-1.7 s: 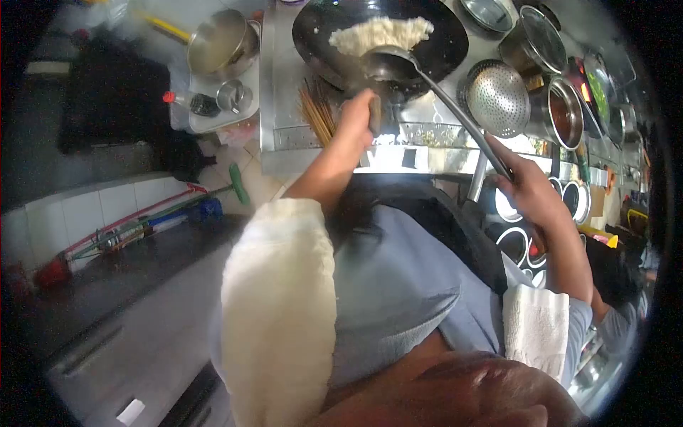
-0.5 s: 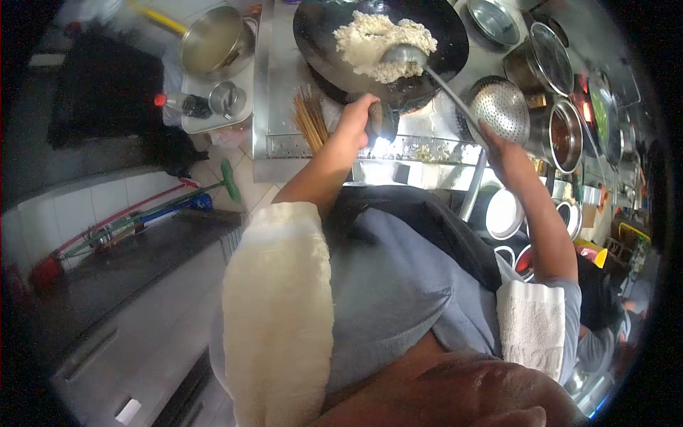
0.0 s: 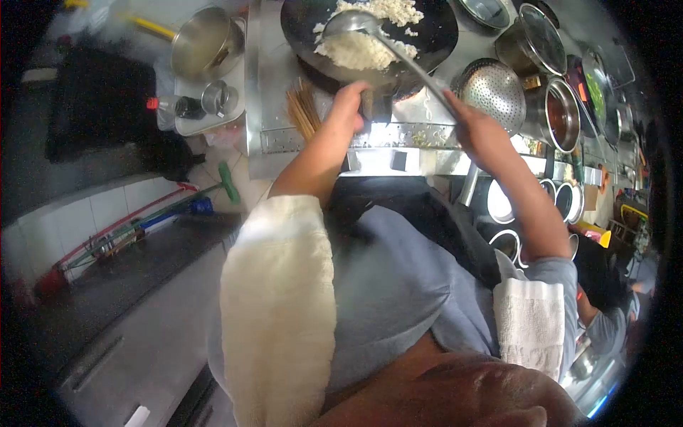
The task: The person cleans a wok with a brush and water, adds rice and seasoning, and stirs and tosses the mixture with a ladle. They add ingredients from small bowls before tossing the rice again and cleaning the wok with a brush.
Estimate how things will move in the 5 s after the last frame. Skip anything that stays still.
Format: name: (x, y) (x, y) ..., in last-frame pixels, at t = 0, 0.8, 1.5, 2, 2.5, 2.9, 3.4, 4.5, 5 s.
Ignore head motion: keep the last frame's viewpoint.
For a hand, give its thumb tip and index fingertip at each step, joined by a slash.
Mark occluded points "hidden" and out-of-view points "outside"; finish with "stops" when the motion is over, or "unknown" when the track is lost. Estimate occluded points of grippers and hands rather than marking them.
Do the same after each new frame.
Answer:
black wok: (369, 34) (360, 54) (369, 55) (398, 87) (402, 142) (401, 151) (379, 143) (416, 145) (506, 213)
metal ladle with wooden handle: (418, 73) (435, 124) (476, 111) (437, 163) (394, 270) (274, 276) (250, 377) (435, 360) (330, 311)
small grey cloth: (372, 104) (361, 138) (367, 143) (362, 177) (294, 225) (248, 139) (252, 110) (264, 122) (203, 157)
fried rice: (365, 38) (363, 34) (364, 44) (390, 92) (404, 167) (384, 157) (379, 142) (391, 142) (402, 179)
left hand: (368, 80)/(374, 84) (360, 113)/(367, 118) (366, 112)/(373, 121) (365, 148)/(371, 156) (301, 212)/(309, 209) (270, 127)/(271, 134) (277, 100)/(271, 114) (285, 114)/(288, 118) (274, 144)/(254, 175)
right hand: (463, 129)/(449, 91) (480, 199)/(471, 156) (480, 162)/(487, 135) (451, 192)/(434, 179) (377, 297)/(375, 280) (237, 290)/(250, 268) (231, 379)/(252, 351) (396, 346)/(399, 351) (235, 341)/(250, 345)

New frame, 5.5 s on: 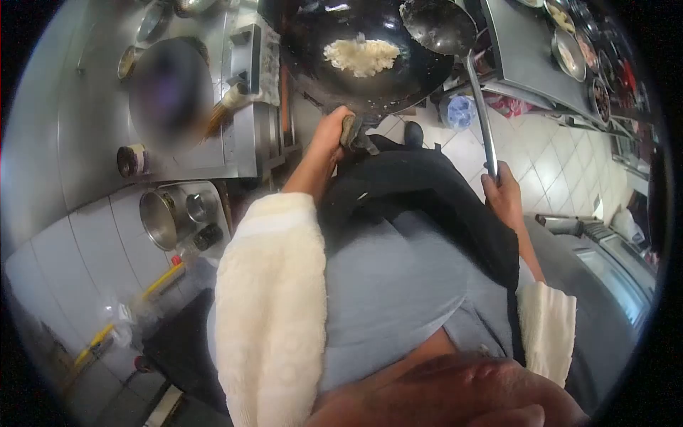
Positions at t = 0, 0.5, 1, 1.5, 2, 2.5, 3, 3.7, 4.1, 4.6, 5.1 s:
black wok: (368, 56) (348, 48) (377, 42) (406, 22) (392, 30) (397, 23) (375, 50) (336, 68) (350, 87) (329, 59) (300, 77)
metal ladle with wooden handle: (480, 107) (391, 91) (463, 110) (567, 37) (553, 33) (548, 41) (461, 86) (416, 88) (373, 107) (425, 95) (408, 121)
small grey cloth: (351, 132) (350, 127) (352, 133) (376, 111) (369, 120) (370, 110) (364, 114) (334, 152) (335, 144) (333, 130) (322, 145)
fried rice: (362, 56) (340, 46) (397, 35) outside stops
left hand: (352, 116)/(355, 125) (349, 115)/(342, 122) (354, 112)/(356, 127) (373, 91)/(379, 102) (374, 121)/(369, 104) (373, 92)/(379, 97) (361, 98)/(369, 103) (337, 147)/(339, 151) (333, 126)/(339, 133) (329, 113)/(334, 118) (314, 128)/(320, 131)
right hand: (485, 176)/(490, 170) (404, 121)/(401, 116) (483, 140)/(467, 135) (561, 52)/(559, 40) (552, 59)/(560, 41) (540, 77)/(550, 62) (462, 151)/(470, 143) (426, 119)/(424, 111) (392, 127)/(396, 129) (437, 138)/(432, 110) (430, 172)/(421, 141)

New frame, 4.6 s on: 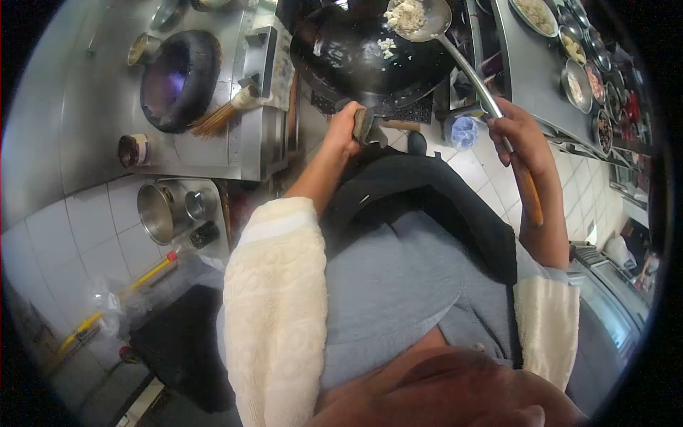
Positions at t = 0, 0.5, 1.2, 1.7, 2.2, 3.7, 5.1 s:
black wok: (371, 51) (346, 60) (362, 54) (386, 77) (379, 45) (189, 53) (178, 77)
metal ladle with wooden handle: (478, 85) (467, 105) (414, 96) (557, 77) (564, 52) outside (165, 2)
small grey cloth: (364, 126) (356, 136) (354, 126) (359, 151) (386, 138) (231, 80) (230, 131)
left hand: (362, 107)/(367, 113) (350, 117)/(356, 120) (354, 114)/(346, 114) (358, 141)/(367, 137) (391, 116)/(392, 124) (212, 71)/(220, 70) (219, 121)/(219, 130)
right hand: (492, 124)/(480, 104) (491, 154)/(474, 129) (431, 121)/(422, 119) (549, 108)/(551, 87) (558, 85)/(568, 68) outside (177, 4)/(181, 0)

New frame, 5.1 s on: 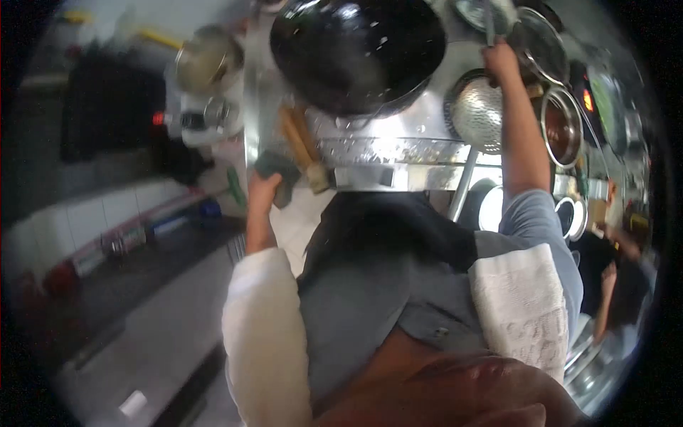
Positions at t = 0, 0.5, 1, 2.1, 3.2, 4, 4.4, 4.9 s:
metal ladle with wooden handle: (490, 30) (490, 34) (477, 74) (490, 47) (466, 100) (268, 86) (279, 91) (276, 67)
left hand: (279, 176)/(275, 165) (294, 184)/(269, 165) (289, 187)/(282, 171) (252, 207)/(257, 203) (314, 185)/(321, 171) (237, 129)/(238, 111) (243, 127)/(245, 110) (238, 106)/(242, 86)
right hand: (480, 50)/(486, 53) (513, 34)/(514, 37) (518, 109)/(506, 118) (480, 68)/(489, 51) (490, 124)/(480, 126) (309, 180)/(325, 148) (336, 199)/(346, 188) (311, 173)/(312, 147)

